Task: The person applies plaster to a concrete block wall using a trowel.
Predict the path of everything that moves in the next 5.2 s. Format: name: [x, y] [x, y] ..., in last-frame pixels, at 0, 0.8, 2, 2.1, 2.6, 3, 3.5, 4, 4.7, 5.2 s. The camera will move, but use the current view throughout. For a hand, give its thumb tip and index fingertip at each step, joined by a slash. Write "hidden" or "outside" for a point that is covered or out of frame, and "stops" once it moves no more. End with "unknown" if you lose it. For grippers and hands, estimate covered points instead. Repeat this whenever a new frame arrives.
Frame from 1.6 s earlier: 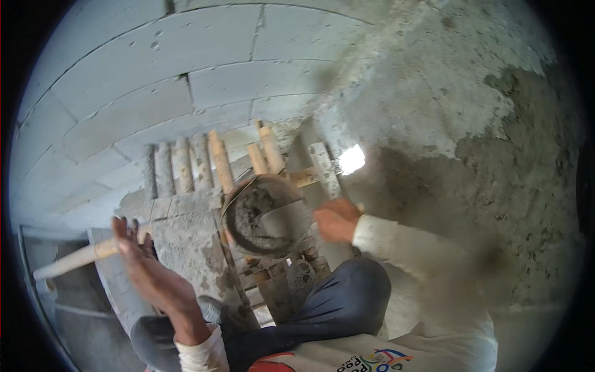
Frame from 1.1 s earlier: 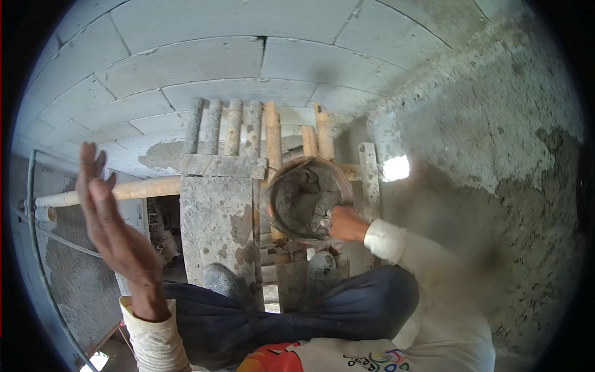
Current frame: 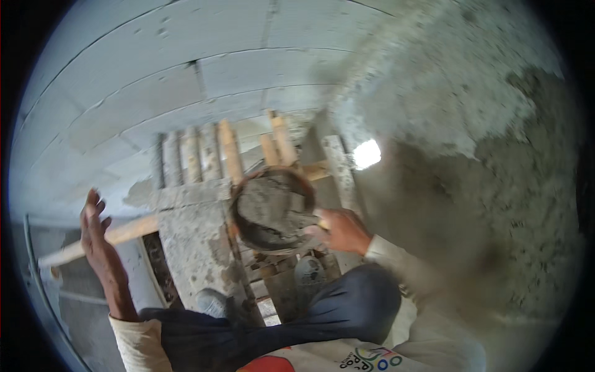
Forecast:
metal trowel with wooden handle: [284, 212] [412, 277] [297, 218] [298, 218] [241, 209] [282, 206] [324, 201] [281, 217] [283, 206] [367, 137]
left hand: [88, 210]/[93, 191] [111, 181]/[116, 170] [117, 206]/[127, 193] [125, 205]/[136, 192] [129, 194]/[133, 187] [122, 203]/[128, 193] [154, 197]/[160, 187] [122, 218]/[132, 203] [133, 204]/[140, 194] [119, 212]/[125, 206]
right hand: [310, 225]/[322, 221] [413, 289]/[411, 292] [326, 239]/[336, 231] [330, 240]/[339, 233] [288, 230]/[291, 220] [412, 244]/[415, 244] [361, 223]/[365, 213] [315, 232]/[321, 225] [312, 228]/[321, 220] [371, 155]/[368, 151]

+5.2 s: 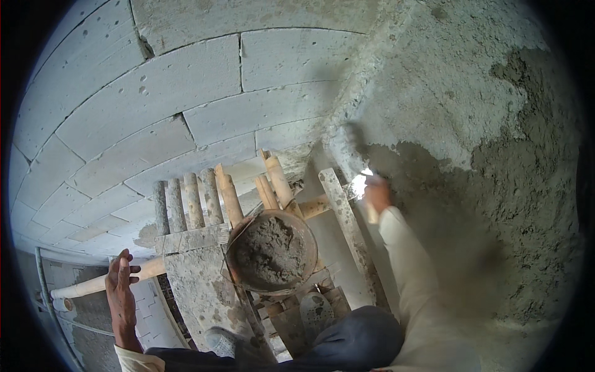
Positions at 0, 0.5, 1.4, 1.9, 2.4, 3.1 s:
metal trowel with wooden handle: [357, 167] [356, 238] [290, 256] [240, 251] [404, 126] [293, 240]
left hand: [121, 260]/[127, 254] [146, 260]/[154, 247] [139, 274]/[150, 257] [148, 258]/[154, 248] [122, 272]/[128, 265] [143, 273]/[148, 253]
right hand: [363, 186]/[361, 182] [382, 268]/[388, 256] [319, 277]/[330, 271] [280, 266]/[291, 252] [398, 162]/[397, 158] [319, 253]/[319, 246]

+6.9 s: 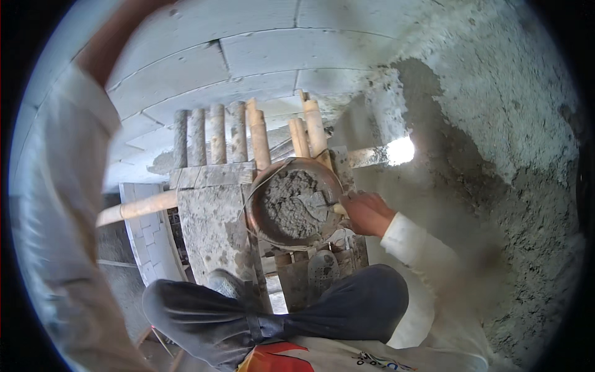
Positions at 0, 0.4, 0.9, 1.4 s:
metal trowel with wooden handle: [316, 205] [318, 201] [336, 189] [309, 213]
left hand: outside [203, 228]/[187, 191] [153, 214]/[133, 185] [161, 208]/[144, 182]
right hand: [343, 219]/[348, 207] [347, 219]/[346, 211] [357, 206]/[366, 205] [339, 236]/[350, 228]

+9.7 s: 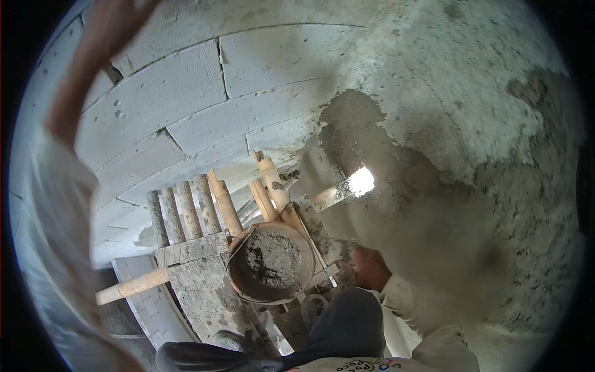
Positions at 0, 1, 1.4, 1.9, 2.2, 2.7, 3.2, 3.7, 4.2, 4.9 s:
metal trowel with wooden handle: [342, 260] [280, 251] [320, 233] [292, 259] [297, 259] [276, 252] [314, 253] [343, 252] [290, 261] [295, 254]
round brown mortar bucket: [271, 263] [278, 261] [276, 261] [280, 264] [276, 263] [269, 262] [270, 260] [284, 261] [279, 264] [271, 256]
left hand: [160, 7]/outside [242, 265]/[256, 278] [246, 267]/[253, 263] [251, 271]/[255, 262] [241, 274]/[251, 269] [230, 276]/[244, 286] [228, 275]/[240, 277] [250, 267]/[259, 269] [252, 273]/[256, 262] [234, 268]/[246, 276]
right hand: [344, 263]/[351, 256] [305, 248]/[306, 243] [342, 256]/[344, 247] [315, 281]/[322, 272] [320, 277]/[329, 272] [303, 269]/[312, 253] [426, 224]/[424, 220] [374, 272]/[378, 264] [305, 280]/[311, 272] [325, 273]/[334, 258]

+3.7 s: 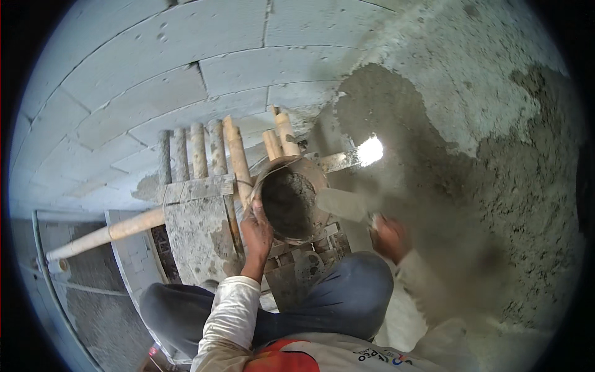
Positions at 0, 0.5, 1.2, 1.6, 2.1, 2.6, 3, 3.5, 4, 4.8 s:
metal trowel with wooden handle: [348, 206] [294, 208] [302, 197] [289, 169] [311, 179] [323, 185] [298, 227] [293, 208] [311, 198] [423, 102]
round brown mortar bucket: [291, 200] [286, 202] [277, 198] [275, 198] [293, 194] [296, 203] [277, 210] [278, 204] stops
left hand: [256, 201]/[263, 209] [257, 209]/[261, 202] [237, 206]/[246, 220] [227, 207]/[240, 217] [256, 194]/[253, 192] [275, 204]/[270, 196] [283, 208]/[277, 202] [251, 202]/[249, 203] [254, 198]/[248, 196] [247, 210]/[243, 198]
right hand: [376, 230]/[380, 223] [307, 228]/[313, 222] [329, 219]/[340, 207] [345, 197]/[343, 199] [446, 287]/[441, 290] [347, 201]/[347, 193] [303, 241]/[307, 234] [312, 228]/[319, 222] [332, 223]/[342, 212] [415, 121]/[419, 117]

